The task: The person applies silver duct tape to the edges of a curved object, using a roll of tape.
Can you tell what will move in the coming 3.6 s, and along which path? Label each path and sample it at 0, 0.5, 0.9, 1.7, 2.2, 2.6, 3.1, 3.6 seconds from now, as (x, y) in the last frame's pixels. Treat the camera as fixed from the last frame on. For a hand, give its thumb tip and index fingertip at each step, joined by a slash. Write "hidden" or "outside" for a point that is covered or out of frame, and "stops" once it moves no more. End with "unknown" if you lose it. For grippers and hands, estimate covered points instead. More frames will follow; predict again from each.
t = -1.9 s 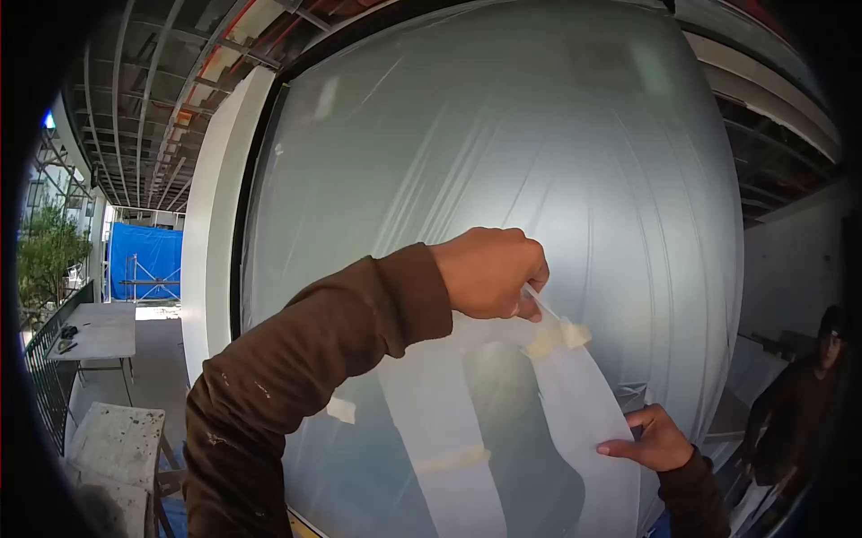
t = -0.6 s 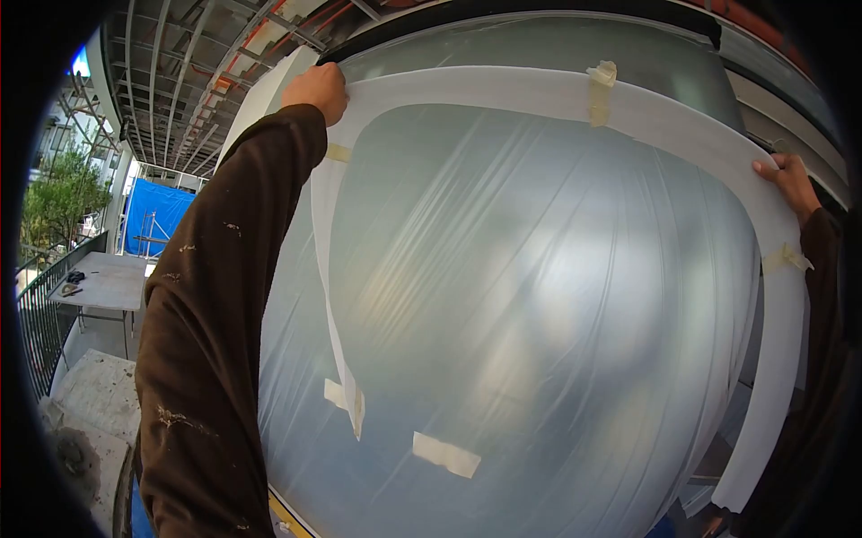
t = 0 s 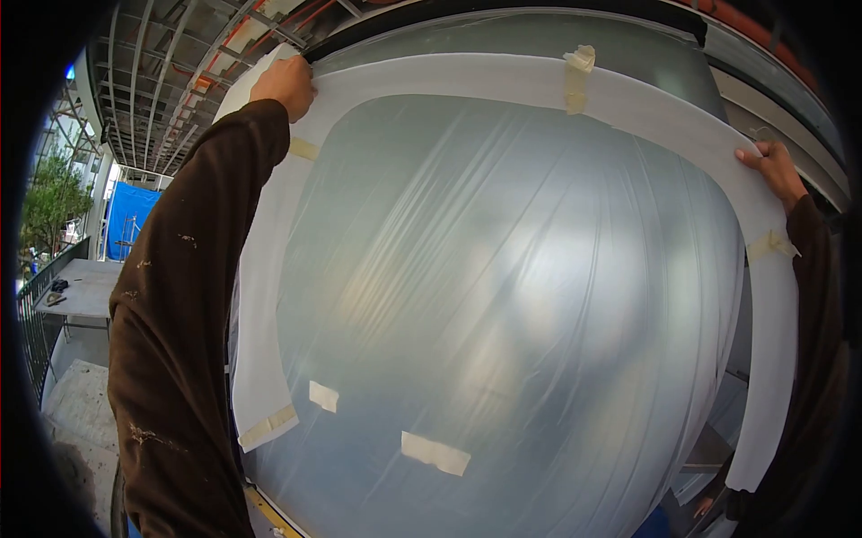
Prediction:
white foam strip: (532, 79) (344, 415) outside outside outside outside (439, 496) (361, 435)
roll of silver duct tape: hidden (551, 529) outside hidden hidden hidden outside (507, 494)
crumpled piece of beige masking tape: (578, 78) (371, 467) hidden hidden hidden hidden hidden hidden
left hand: (309, 86)/(304, 85) (241, 420)/(214, 420) outside outside unknown
right hand: (738, 152)/(748, 156) outside outside outside unknown

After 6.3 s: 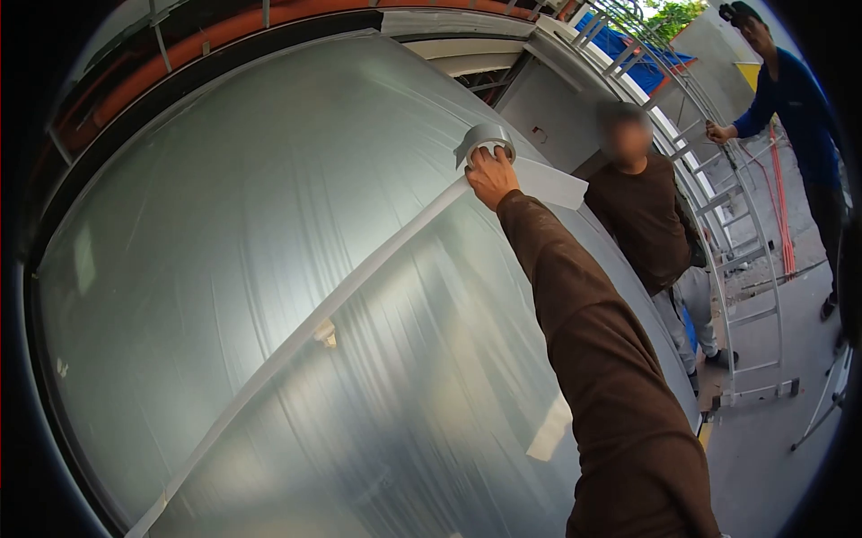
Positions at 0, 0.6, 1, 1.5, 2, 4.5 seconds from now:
white foam strip: (337, 299) (332, 299) (336, 304) (350, 306) (365, 307) (679, 537)
roll of silver duct tape: (486, 145) (492, 141) (510, 143) (533, 160) (554, 176) hidden
crumpled piece of beige masking tape: (326, 332) (331, 321) (339, 323) (356, 334) (372, 345) (757, 478)
right hand: (476, 177)/(476, 171) (482, 172)/(483, 168) (499, 169)/(500, 167) unknown

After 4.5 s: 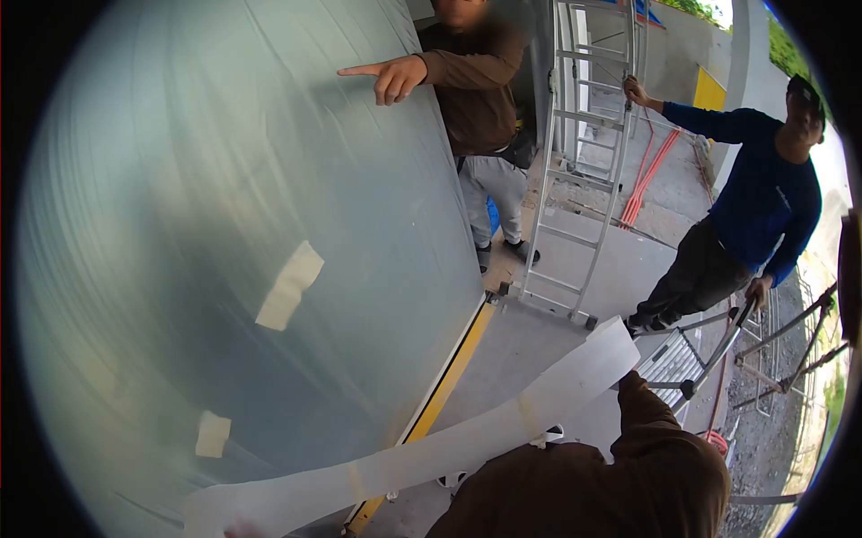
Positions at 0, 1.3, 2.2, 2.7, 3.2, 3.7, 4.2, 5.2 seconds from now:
white foam strip: (438, 455) (422, 338) (455, 324) (388, 327) (404, 328) (429, 342) (451, 347) (434, 360)
roll of silver duct tape: hidden (516, 339) (488, 347) (502, 356) (520, 347) (508, 352) (513, 343) (524, 342)
crumpled piece of beige masking tape: (535, 424) hidden (481, 357) (468, 360) (482, 345) (502, 333) (526, 345) (526, 350)
left hand: (245, 534)/(236, 530) (430, 350)/(428, 333) (442, 361)/(460, 358) (411, 358)/(419, 346) (413, 352)/(419, 340) (477, 353)/(473, 342) (481, 352)/(472, 342) (438, 357)/(434, 353)
right hand: (605, 347)/(610, 335) (506, 355)/(491, 339) (473, 363)/(474, 365) (484, 354)/(484, 362) (506, 336)/(506, 353) (500, 341)/(493, 342) (495, 358)/(495, 354) (508, 344)/(506, 350)

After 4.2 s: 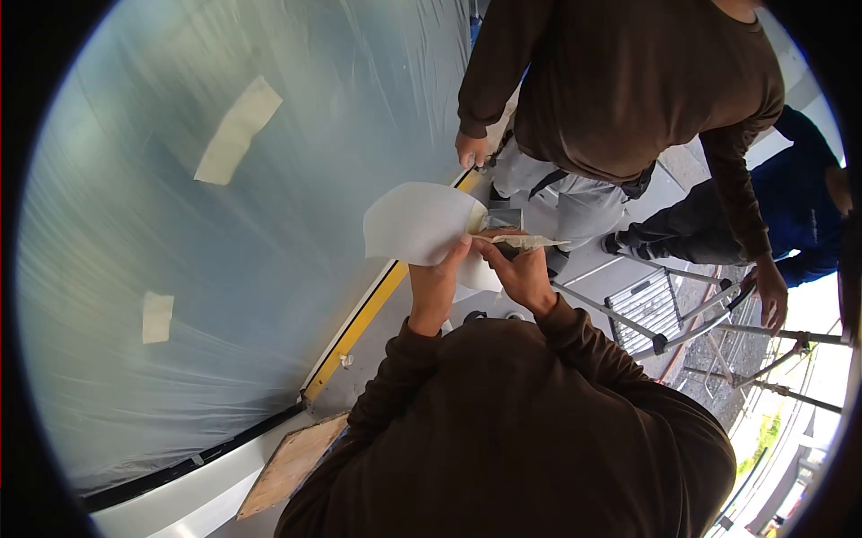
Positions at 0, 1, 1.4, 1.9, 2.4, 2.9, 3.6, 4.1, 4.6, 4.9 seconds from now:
white foam strip: (424, 223) (402, 234) (415, 228) (404, 199) (388, 205) (421, 233) (437, 257) (432, 247) (401, 229) (401, 232)
roll of silver duct tape: (504, 234) (517, 237) (527, 237) (537, 238) (546, 238) (517, 256) (509, 266) (548, 275) (532, 256) (520, 241)
crumpled piece of beige masking tape: (519, 241) (517, 247) (553, 298) (557, 312) hidden hidden hidden hidden hidden hidden
left hand: (461, 237)/(453, 222) (408, 231)/(405, 225) (371, 211)/(370, 192) (294, 187)/(311, 155) (265, 202)/(289, 158) (477, 262)/(476, 260) (457, 261)/(461, 258) (417, 267)/(430, 251) (302, 263)/(312, 247) (434, 266)/(441, 257)
right hand: (477, 248)/(478, 242) (496, 234)/(493, 239) (541, 306)/(550, 303) (553, 324)/(563, 317) (499, 263)/(508, 247) (485, 289)/(483, 283) (498, 260)/(493, 268) (496, 290)/(520, 247) (492, 281)/(499, 257) (487, 268)/(491, 259)

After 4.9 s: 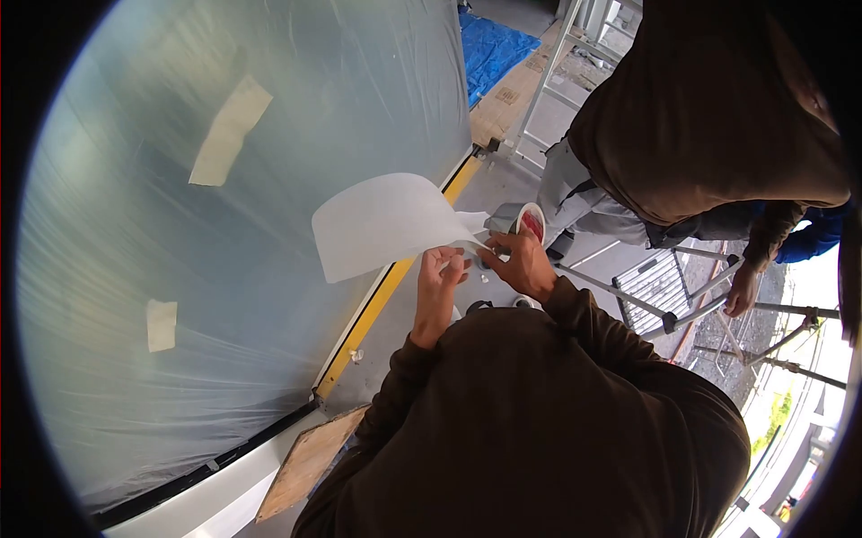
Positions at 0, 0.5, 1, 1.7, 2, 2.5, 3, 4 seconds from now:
white foam strip: (397, 222) (468, 217) (468, 215) (454, 211) (456, 216) (459, 230) (454, 237) (451, 238)
roll of silver duct tape: (519, 223) (534, 223) (514, 228) (510, 235) (521, 227) (515, 233) (516, 236) (563, 273)
left hand: (431, 254)/(439, 245) (450, 239)/(456, 253) (485, 248)/(483, 229) (477, 258)/(482, 256) (463, 256)/(475, 252) (469, 251)/(485, 256) (472, 259)/(479, 261) (393, 242)/(412, 224)
right hand: (487, 253)/(490, 244) (489, 264)/(495, 223) (507, 241)/(507, 252) (504, 251)/(505, 262) (487, 262)/(494, 246) (485, 270)/(486, 253) (484, 268)/(486, 262) (527, 287)/(533, 286)

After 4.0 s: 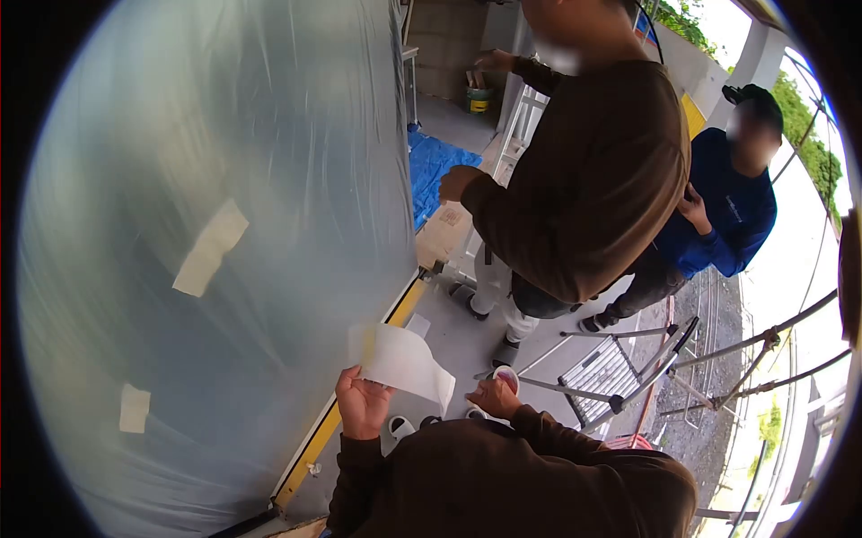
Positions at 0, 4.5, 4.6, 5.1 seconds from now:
white foam strip: (401, 360) hidden hidden (449, 389)

